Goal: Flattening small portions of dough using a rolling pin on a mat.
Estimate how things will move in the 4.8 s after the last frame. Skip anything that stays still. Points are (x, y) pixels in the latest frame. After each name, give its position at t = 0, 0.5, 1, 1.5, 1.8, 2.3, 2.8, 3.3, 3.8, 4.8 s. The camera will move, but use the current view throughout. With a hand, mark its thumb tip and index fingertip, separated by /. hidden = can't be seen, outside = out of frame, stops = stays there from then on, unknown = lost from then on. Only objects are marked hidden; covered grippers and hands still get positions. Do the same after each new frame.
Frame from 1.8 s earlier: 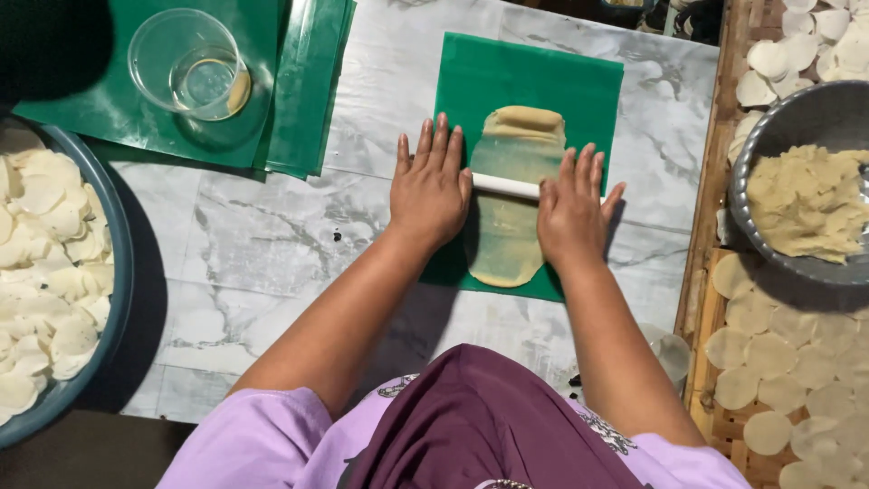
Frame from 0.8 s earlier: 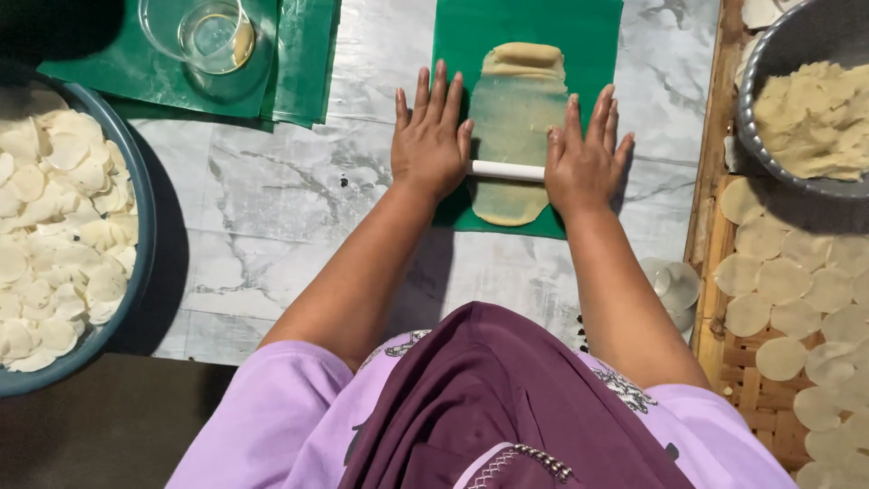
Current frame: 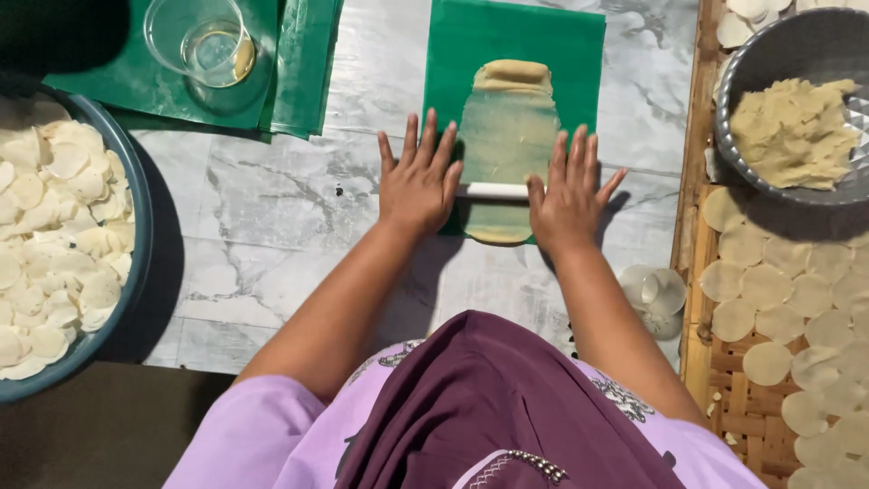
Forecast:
white rolling pin: (497, 192) (510, 161) (506, 98) (513, 66) (510, 89) (507, 70) (515, 55) (517, 45) (514, 48) (572, 9)
long flattened dough sheet: (506, 152) (505, 148) (506, 149) (509, 150) (505, 148) (505, 147) (507, 149) (509, 144) (509, 144) (511, 128)
left hand: (463, 166)/(457, 126) (458, 153)/(443, 113) (481, 29)/outside (491, 81)/(476, 51) (481, 92)/(471, 50) (485, 34)/outside (472, 51)/(474, 35) (471, 39)/(478, 24) (484, 19)/outside (496, 56)/(511, 32)
right hand: (530, 178)/(563, 135) (517, 177)/(552, 130) (547, 41)/(577, 0) (545, 23)/outside (537, 100)/(566, 53) (533, 44)/(567, 0) (551, 81)/(551, 35) (554, 73)/(551, 24) (548, 20)/outside (611, 68)/(614, 43)

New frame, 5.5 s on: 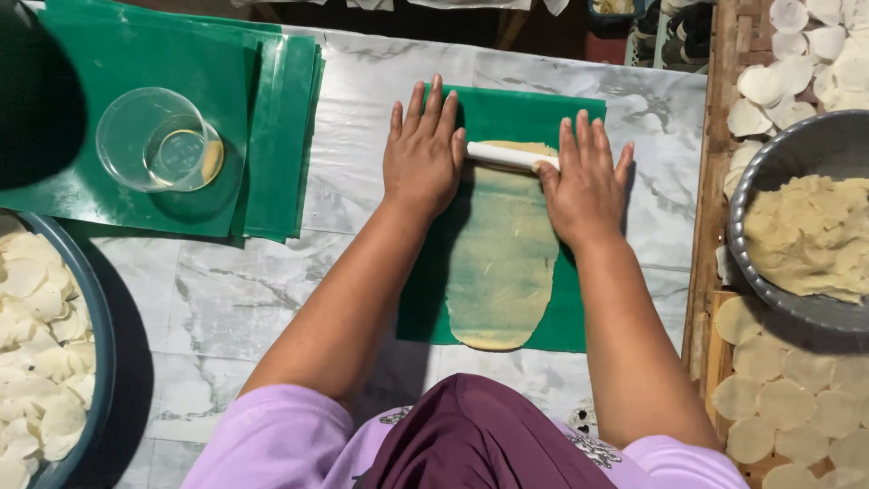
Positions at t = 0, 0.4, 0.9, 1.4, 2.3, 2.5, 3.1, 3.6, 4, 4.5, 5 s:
white rolling pin: (512, 158) (502, 146) (500, 151) (498, 156) (493, 134) (495, 106) (493, 134) (497, 94) (508, 88) (503, 177) (483, 211)
long flattened dough sheet: (502, 246) (503, 251) (502, 243) (500, 239) (500, 235) (502, 236) (499, 230) (503, 230) (504, 232) (501, 224) (500, 219)
left hand: (461, 131)/(453, 93) (457, 111)/(443, 68) (459, 121)/(449, 79) (455, 133)/(443, 94) (450, 95)/(438, 52) (451, 33)/outside (447, 97)/(436, 52) (453, 14)/outside (455, 89)/(452, 72) (478, 97)/(453, 43) (448, 174)/(437, 131)
right hand: (543, 161)/(567, 121) (540, 110)/(571, 80) (540, 133)/(574, 98) (533, 152)/(570, 111) (528, 99)/(564, 63) (534, 36)/outside (531, 106)/(568, 67) (555, 9)/outside (566, 108)/(565, 88) (539, 106)/(562, 67) (509, 213)/(531, 174)

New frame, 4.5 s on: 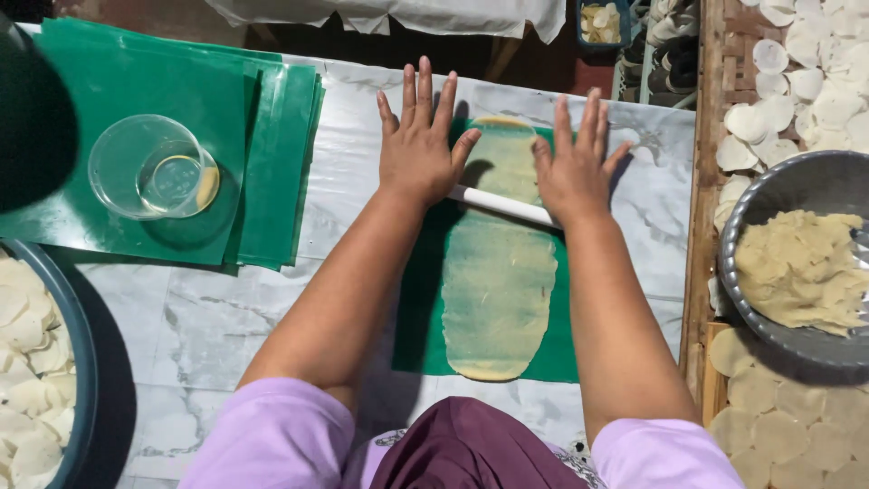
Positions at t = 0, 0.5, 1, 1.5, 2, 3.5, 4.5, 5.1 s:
white rolling pin: (501, 205) (481, 238) (496, 176) (479, 230) (493, 246) (476, 359) (483, 268) (494, 242)
left hand: (477, 128)/(453, 76) (448, 202)/(437, 160) (449, 100)/(424, 55) (441, 223)/(431, 181) (461, 191)/(445, 145) (433, 387)/(424, 345) (449, 224)/(433, 179) (436, 217)/(424, 177)
right hand: (536, 137)/(558, 100) (507, 241)/(529, 203) (546, 96)/(561, 74) (522, 230)/(537, 191) (535, 197)/(562, 159) (511, 392)/(530, 347) (513, 253)/(546, 213) (504, 245)/(542, 205)

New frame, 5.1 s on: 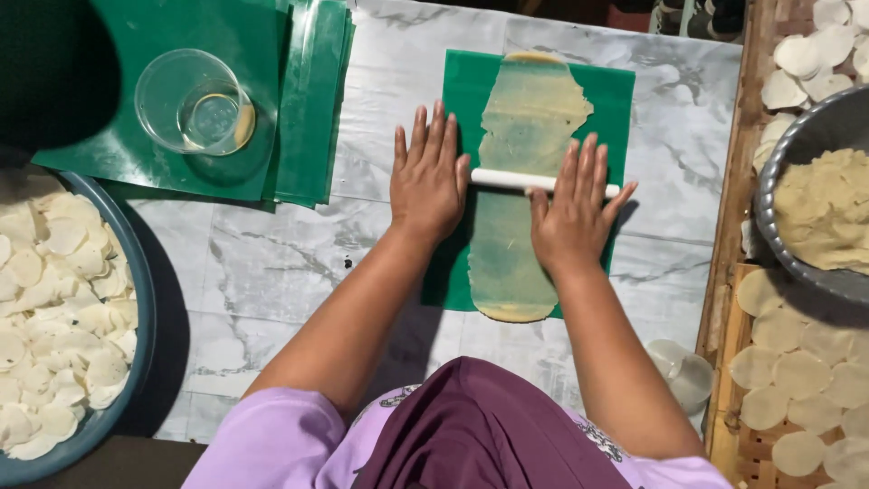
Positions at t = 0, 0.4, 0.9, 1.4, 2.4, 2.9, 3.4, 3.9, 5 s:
white rolling pin: (523, 182) (517, 137) (517, 97) (530, 80) (512, 267) (512, 314) (510, 321) (501, 317) (501, 317)
left hand: (466, 157)/(454, 115) (481, 66)/(465, 16) (478, 56)/(467, 12) (484, 54)/(475, 9) (485, 272)/(487, 244) (498, 328)/(503, 290) (493, 341)/(495, 309) (793, 298)/outside (812, 292)/(858, 203)
right hand: (534, 186)/(574, 144) (558, 93)/(591, 45) (554, 62)/(583, 21) (552, 70)/(592, 31) (544, 237)/(572, 199) (546, 341)/(558, 299) (852, 263)/outside (844, 258)/outside outside

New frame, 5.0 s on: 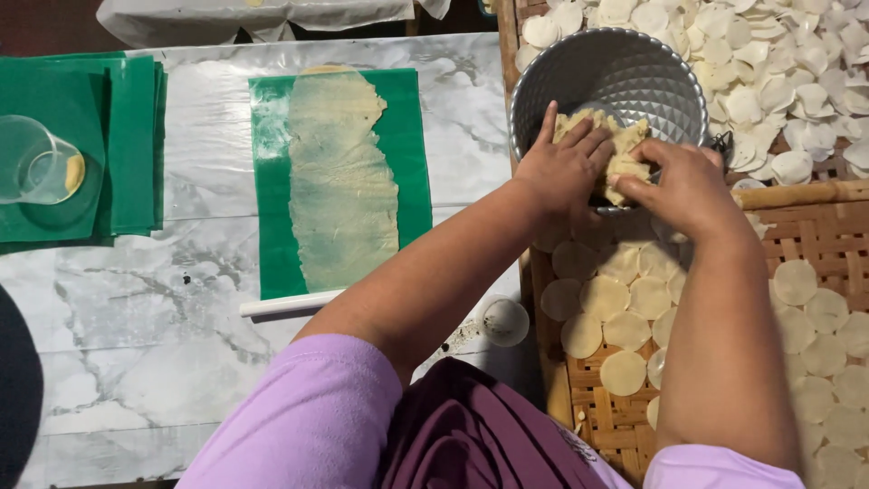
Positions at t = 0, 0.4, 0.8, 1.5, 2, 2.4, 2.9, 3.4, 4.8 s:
white rolling pin: (326, 299) (326, 299) (326, 299) (326, 299) (326, 299) (326, 299) (326, 299) (326, 299) (262, 205)
small dough lump: (627, 167) (630, 168) (656, 173) (665, 199) (652, 231) (320, 214) (286, 197) (303, 207) (269, 205)
left hand: (601, 225)/(612, 141) (605, 222)/(613, 142) (609, 205)/(618, 145) (627, 176)/(647, 127) (535, 237)/(562, 168) (293, 312)/(276, 279) (239, 269)/(222, 237) (292, 216)/(294, 182) (241, 181)/(221, 143)
right hand: (616, 182)/(630, 165) (609, 197)/(630, 157) (652, 197)/(669, 169) (656, 219)/(690, 198) (662, 278)/(678, 239) (325, 232)/(326, 211) (279, 213)/(303, 185) (306, 193)/(311, 194) (296, 211)/(279, 179)

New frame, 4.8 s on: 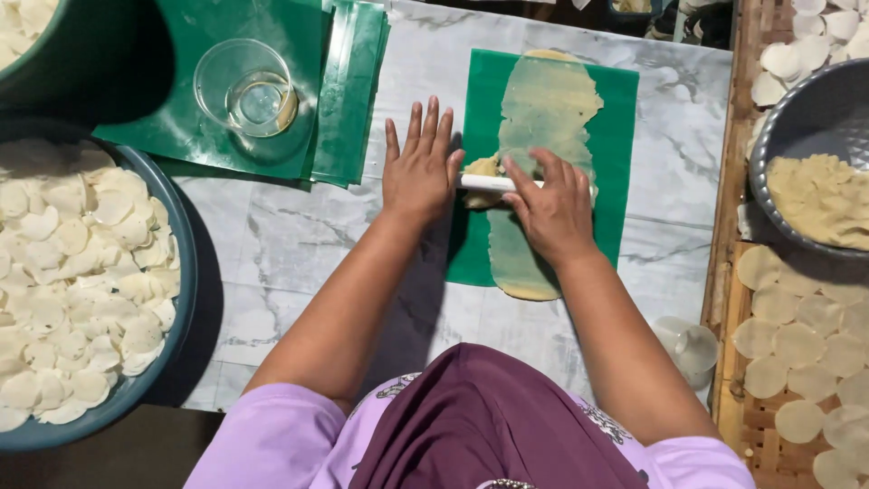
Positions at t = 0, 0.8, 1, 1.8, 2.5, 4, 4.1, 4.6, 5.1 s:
white rolling pin: (494, 183) (484, 167) (478, 178) (536, 147) (570, 140) (495, 160) (496, 159) (488, 204) (494, 213)
small dough lump: (482, 182) (485, 175) (484, 178) (486, 167) (497, 165) (487, 164) stops
left hand: (460, 153)/(449, 109) (465, 121)/(443, 72) (478, 216)/(475, 189) (471, 178)/(477, 169) (490, 160)/(496, 119) (461, 116)/(444, 76) (461, 112)/(444, 72) (442, 212)/(434, 171) (438, 197)/(446, 186)
right hand: (509, 194)/(505, 159) (505, 155)/(539, 110) (517, 204)/(518, 179) (570, 197)/(578, 167) (599, 198)/(608, 169) (522, 121)/(551, 84) (522, 117)/(550, 79) (514, 227)/(539, 184) (538, 229)/(536, 202)

